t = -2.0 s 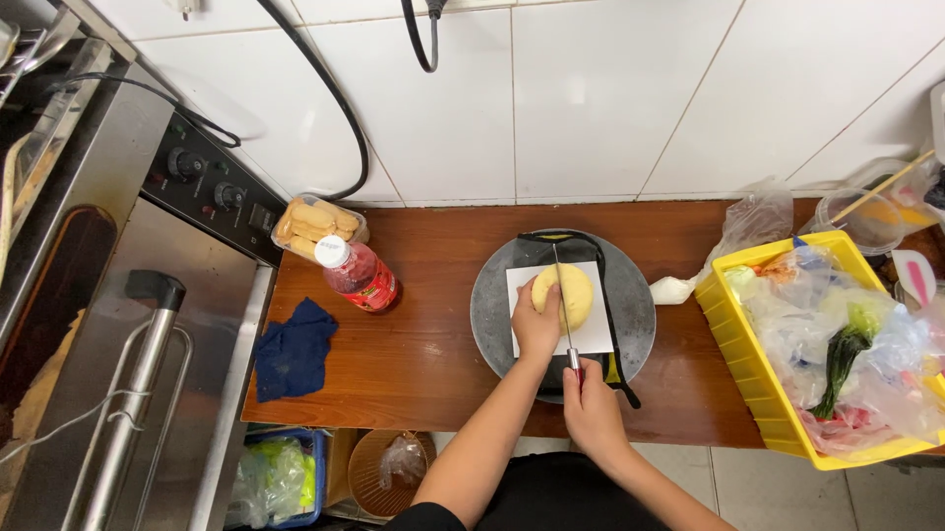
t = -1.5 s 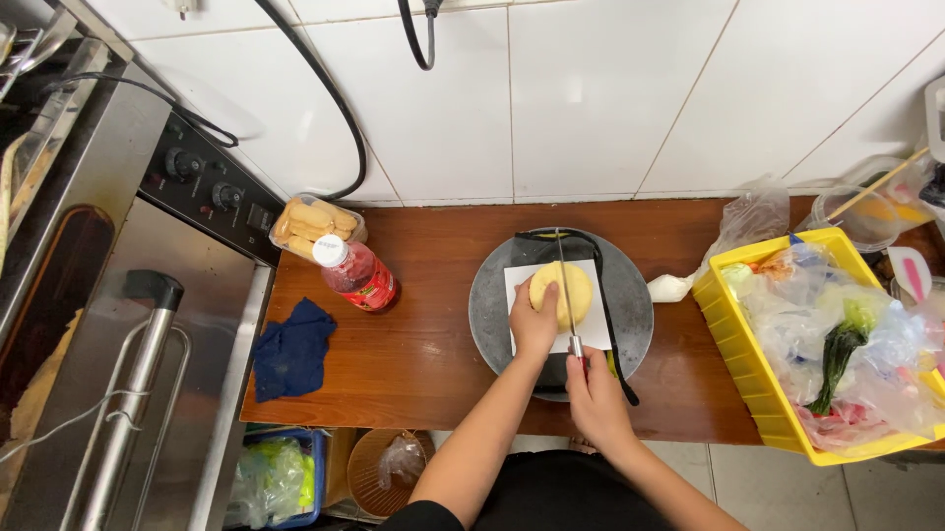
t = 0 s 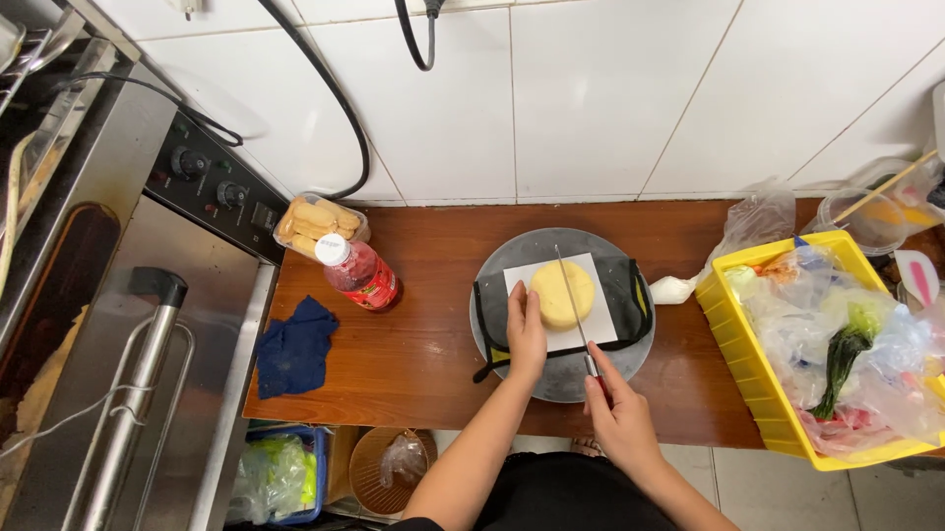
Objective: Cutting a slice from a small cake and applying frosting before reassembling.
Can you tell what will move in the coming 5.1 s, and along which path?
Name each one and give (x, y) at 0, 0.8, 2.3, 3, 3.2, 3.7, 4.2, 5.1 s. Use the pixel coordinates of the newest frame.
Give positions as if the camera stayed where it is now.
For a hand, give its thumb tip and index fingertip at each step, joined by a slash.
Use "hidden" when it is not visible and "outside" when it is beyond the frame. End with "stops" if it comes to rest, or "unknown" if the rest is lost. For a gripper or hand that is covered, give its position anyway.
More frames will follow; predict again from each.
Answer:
red-handled knife: (580, 324) (570, 330) (571, 330) (566, 346) stops
left hand: (530, 294)/(523, 280) (558, 292)/(529, 274) (559, 293)/(533, 278) (536, 298)/(527, 285) stops
right hand: (587, 383)/(591, 344) (571, 387)/(580, 344) (575, 378)/(579, 339) (576, 402)/(576, 357) stops

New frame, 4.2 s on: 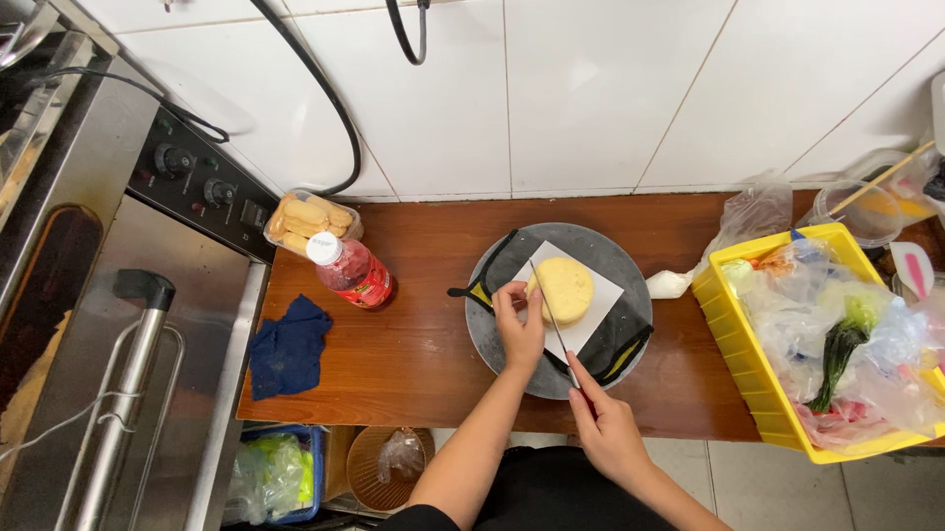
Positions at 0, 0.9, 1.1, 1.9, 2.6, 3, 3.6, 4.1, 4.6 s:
red-handled knife: (563, 342) (560, 343) (560, 343) (555, 324) (557, 334) stops
right hand: (572, 396)/(571, 352) (568, 397)/(568, 353) (570, 398)/(569, 354) (561, 369)/(560, 329) (563, 379)/(562, 339) (568, 389)/(568, 348) (569, 389)/(567, 349) (562, 373)/(559, 336) (568, 381)/(563, 344)

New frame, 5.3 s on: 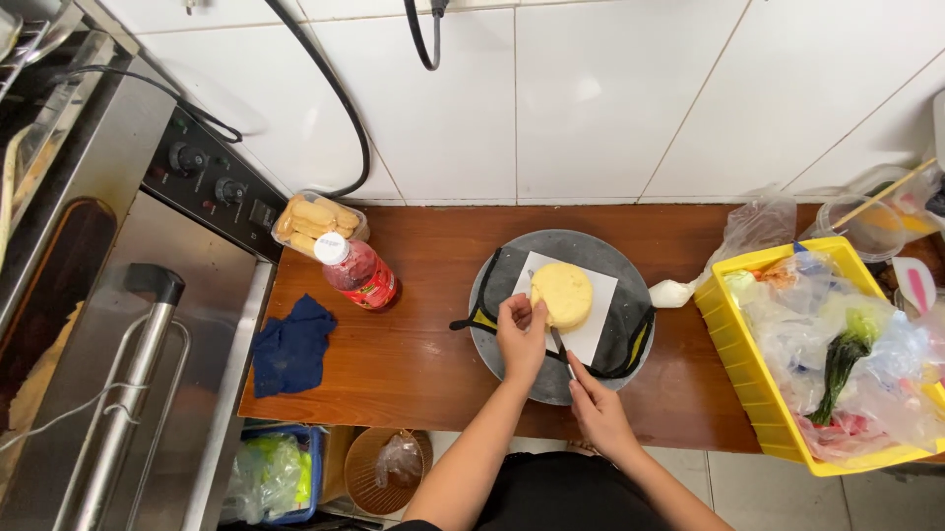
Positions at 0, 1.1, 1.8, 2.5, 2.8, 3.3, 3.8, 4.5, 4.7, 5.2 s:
red-handled knife: (561, 348) (568, 353) (570, 364) (596, 362) (627, 323) (600, 347) (629, 345) (621, 327) (613, 329) (612, 326)
cake slice with red filling: hidden (529, 311) (529, 304) (505, 321) (447, 323) (428, 332) (443, 338) (443, 348) stops
left hand: (541, 304)/(527, 297) (538, 313)/(520, 298) (539, 306)/(522, 292) (517, 322)/(492, 303) (454, 321)/(430, 311) (436, 331)/(418, 323) (450, 341)/(422, 323) (586, 319)/(567, 288) (582, 321)/(568, 290) (597, 320)/(574, 290)
right hand: (571, 387)/(567, 352) (579, 392)/(572, 355) (584, 412)/(580, 374) (605, 417)/(611, 396) (622, 376)/(619, 361) (597, 397)/(592, 386) (621, 393)/(611, 396) (620, 384)/(618, 372) (619, 380)/(627, 340) (625, 379)/(624, 342)

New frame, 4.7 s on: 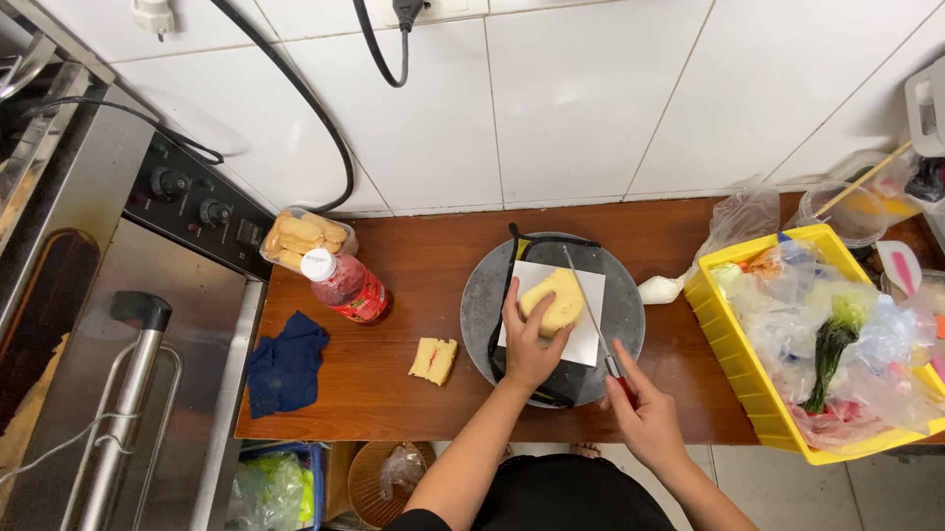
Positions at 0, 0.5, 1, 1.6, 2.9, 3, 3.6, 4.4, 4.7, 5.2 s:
red-handled knife: (600, 332) (598, 330) (600, 338) (598, 341) (589, 324) (584, 318) (596, 339) (594, 338) (586, 324) (590, 333)
left hand: (569, 326)/(554, 295) (583, 324)/(560, 295) (577, 324)/(561, 298) (569, 317)/(554, 290) (571, 324)/(570, 304) stops
right hand: (608, 383)/(614, 342) (613, 381)/(611, 345) (613, 387)/(611, 351) (607, 389)/(607, 353) (598, 358)/(592, 326) (593, 350)/(588, 319) (610, 378)/(603, 347) (606, 373)/(602, 342) (596, 359)/(591, 328) (601, 367)/(594, 337)

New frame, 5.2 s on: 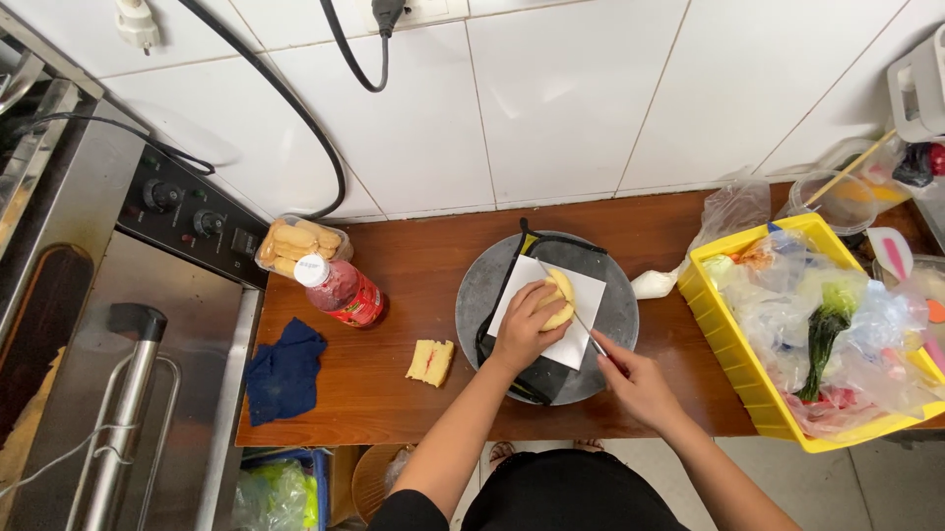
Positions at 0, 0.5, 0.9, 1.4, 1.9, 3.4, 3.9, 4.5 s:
red-handled knife: (586, 329) (600, 348) (582, 333) (588, 340) (590, 344) (609, 356) (682, 368) (689, 389)
smaller cake slice: (563, 283) (563, 283) (563, 283) (563, 283) (563, 283) (563, 283) (563, 283) (580, 295)
left hand: (566, 322)/(563, 302) (566, 322)/(563, 301) (562, 318)/(559, 298) (567, 327)/(547, 283) (568, 328)/(548, 283) (557, 341)/(509, 302) (553, 337)/(515, 300) (588, 330)/(610, 302)
right hand: (598, 362)/(591, 333) (622, 392)/(612, 360) (591, 357)/(585, 330) (601, 372)/(594, 341) (601, 373)/(594, 344) (630, 406)/(624, 373) (679, 414)/(694, 390) (684, 430)/(700, 422)

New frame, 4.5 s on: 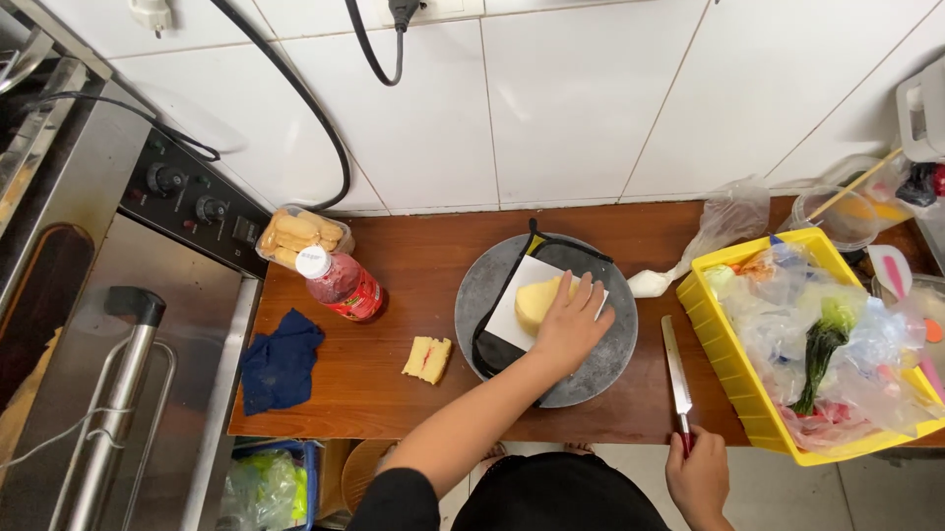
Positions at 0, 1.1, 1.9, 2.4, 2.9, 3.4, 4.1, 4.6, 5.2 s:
red-handled knife: (681, 395) (661, 365) stops
smaller cake slice: (573, 292) (432, 314) (416, 305) stops
piping bag of white frosting: (675, 273) (676, 268) (745, 240) (627, 334) (623, 330) (622, 332) (609, 315) (597, 302) (614, 301)
left hand: (582, 333)/(605, 305) (426, 299)/(433, 304) (452, 292)/(431, 274) (552, 336)/(514, 300) (555, 328)/(523, 303) (557, 325)/(527, 299) (531, 332)/(510, 266) (533, 328)/(520, 271) (533, 330)/(507, 268)
right hand: (674, 436)/(690, 430) (647, 249)/(652, 253) (720, 253)/(744, 259) (603, 335)/(584, 323) (593, 342)/(580, 329) (591, 344)/(580, 330) (589, 334)/(591, 300) (578, 324)/(575, 299) (592, 316)/(581, 297)

